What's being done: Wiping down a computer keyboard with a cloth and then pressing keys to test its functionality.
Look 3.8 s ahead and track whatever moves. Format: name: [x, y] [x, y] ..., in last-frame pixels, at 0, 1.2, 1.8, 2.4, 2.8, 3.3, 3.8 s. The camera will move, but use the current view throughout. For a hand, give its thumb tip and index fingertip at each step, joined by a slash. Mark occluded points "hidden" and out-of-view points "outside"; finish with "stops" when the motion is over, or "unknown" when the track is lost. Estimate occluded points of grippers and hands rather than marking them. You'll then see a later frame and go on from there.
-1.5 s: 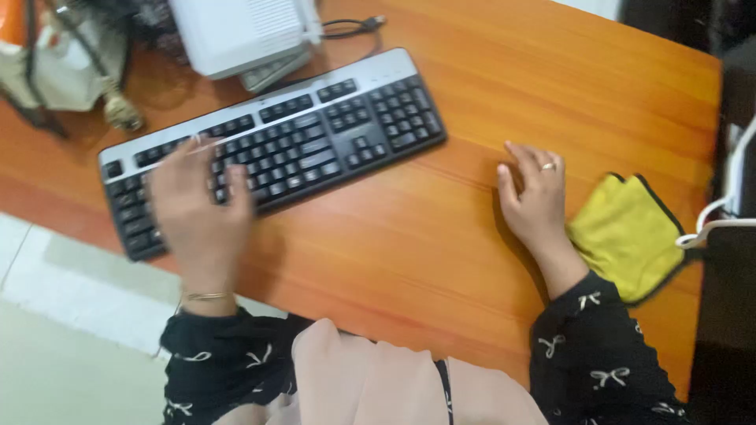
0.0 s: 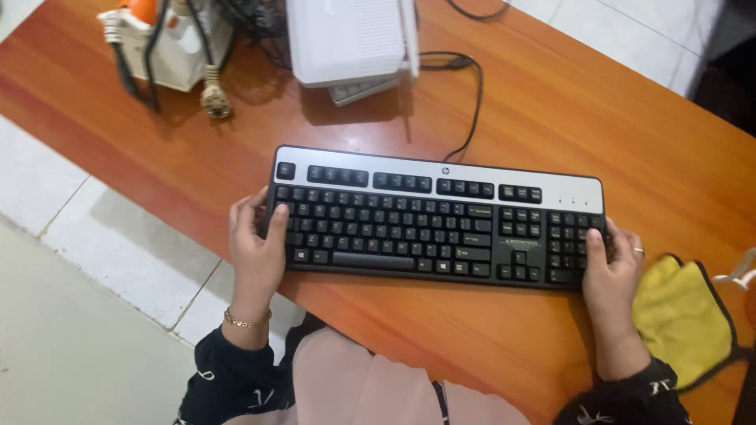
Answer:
black and silver HP keyboard: [437, 221] [536, 223] [542, 226] stops
yellow cloth with black trim: [683, 319] [683, 319] outside [616, 226] [596, 216] [671, 241] [603, 199]
left hand: [280, 205]/[267, 190] [418, 167]/[404, 146] [506, 236]/[525, 199] [538, 272]/[558, 211] [527, 240]/[529, 169] [524, 245]/[524, 182] [520, 242]/[522, 184]
right hand: [593, 234]/[603, 222] [690, 292]/[702, 286] [728, 314]/[748, 306] [548, 251]/[555, 227] [519, 236]/[548, 185] [598, 243]/[631, 210] [536, 204]/[557, 174]

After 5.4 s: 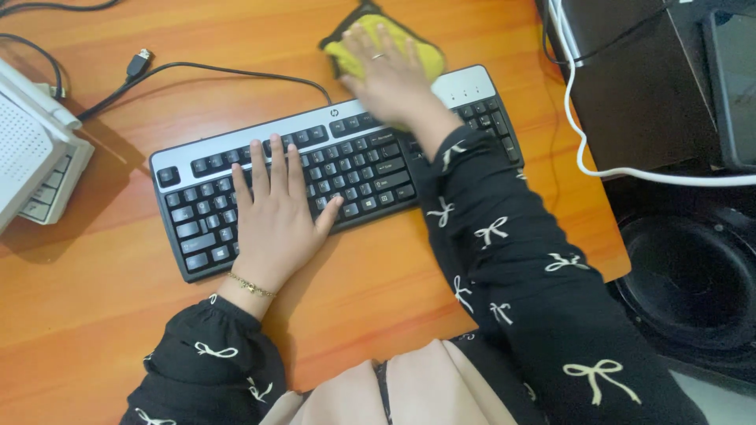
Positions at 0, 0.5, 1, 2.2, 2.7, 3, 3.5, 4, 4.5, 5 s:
yellow cloth with black trim: [385, 57] [467, 39] [355, 52] stops
left hand: [338, 199]/[287, 148] [335, 201]/[285, 151] [336, 200]/[288, 150] [374, 113]/[348, 65] [379, 115]/[351, 62] [414, 173]/[388, 118] [417, 186]/[392, 130] [399, 190]/[375, 131] [219, 213]/[143, 167] [226, 209]/[148, 167]
right hand: [344, 78]/[347, 31] [422, 45]/[434, 4] [340, 71]/[336, 6] [385, 44]/[372, 1] [407, 181]/[410, 118] [413, 175]/[412, 120] [454, 134]/[459, 78] [440, 132]/[444, 84] [437, 135]/[443, 90] [423, 144]/[427, 97]

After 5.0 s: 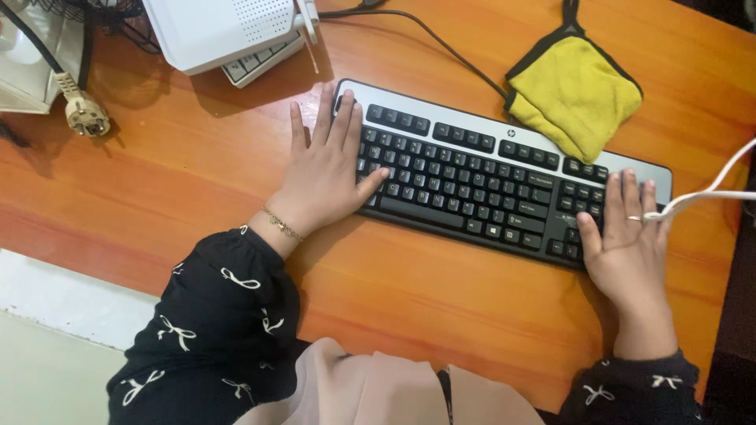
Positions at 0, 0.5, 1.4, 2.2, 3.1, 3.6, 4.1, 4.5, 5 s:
left hand: [384, 171]/[352, 105] [451, 191]/[437, 134] [449, 192]/[441, 136] [431, 166]/[423, 117] [416, 146]/[397, 94] [400, 173]/[388, 120] [404, 189]/[404, 142] [423, 228]/[432, 172] [433, 224]/[438, 163]
right hand: [583, 217]/[615, 177] [465, 204]/[492, 156] [453, 204]/[471, 158] [439, 175]/[453, 128] [420, 160]/[432, 113] [414, 181]/[426, 132] [405, 217]/[419, 169] [424, 234]/[439, 178] [428, 227]/[439, 174]

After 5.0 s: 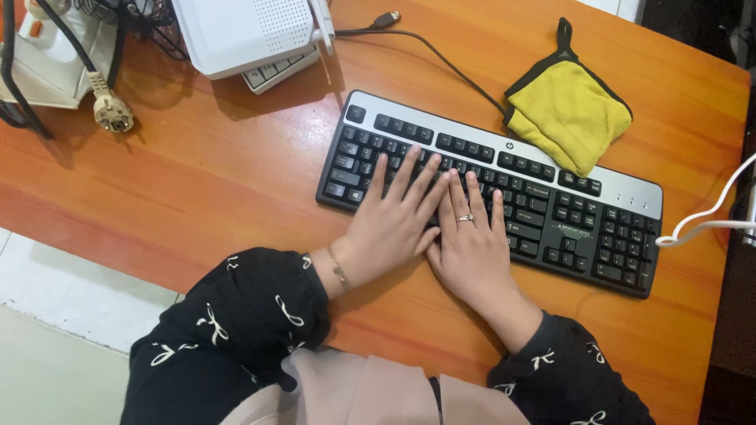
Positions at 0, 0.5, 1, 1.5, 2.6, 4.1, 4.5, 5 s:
left hand: [438, 230]/[445, 172] [437, 232]/[447, 170] [434, 235]/[445, 170] [433, 228]/[425, 165] [434, 228]/[414, 160] [429, 228]/[426, 176] stops

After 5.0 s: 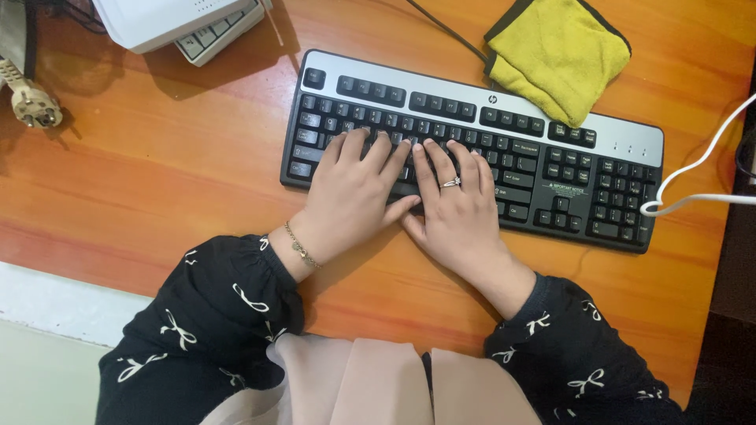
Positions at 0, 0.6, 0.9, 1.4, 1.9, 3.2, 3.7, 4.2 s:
left hand: [411, 200]/[404, 142] [412, 202]/[398, 139] [418, 200]/[408, 126] [416, 201]/[402, 131] [417, 200]/[404, 130] [461, 222]/[456, 149] [462, 221]/[466, 158] [466, 221]/[466, 177]
right hand: [409, 206]/[418, 148] [406, 208]/[419, 146] [407, 206]/[419, 142] [410, 207]/[419, 144] [405, 214]/[419, 140] [456, 218]/[502, 150] [459, 218]/[489, 165] [456, 222]/[485, 172]

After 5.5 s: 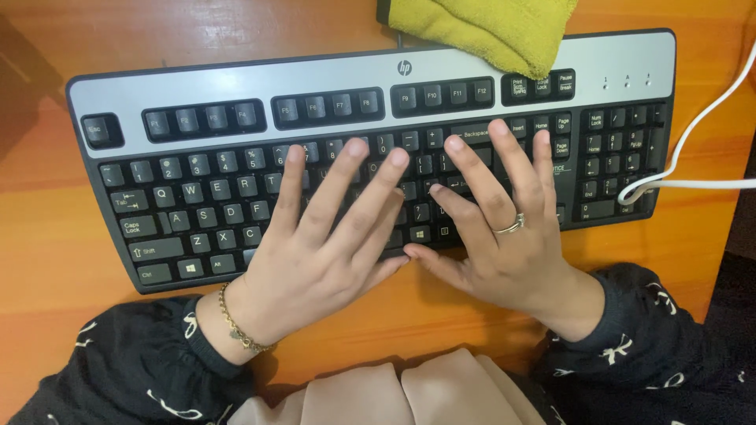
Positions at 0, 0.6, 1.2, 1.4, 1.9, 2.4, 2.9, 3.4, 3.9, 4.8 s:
left hand: [399, 257]/[383, 196] [391, 260]/[386, 205] [391, 261]/[391, 198] [397, 258]/[388, 194] [397, 249]/[397, 216] [399, 249]/[382, 220] [409, 249]/[414, 226] [416, 242]/[417, 221] [420, 240]/[416, 215] [424, 254]/[444, 198]
right hand: [405, 244]/[437, 190] [419, 237]/[442, 189] [409, 251]/[432, 193] [411, 246]/[432, 190] [433, 238]/[430, 216] [453, 228]/[448, 219] [560, 198]/[556, 188] [576, 182]/[569, 165] [594, 160]/[592, 151] [622, 172]/[626, 155]

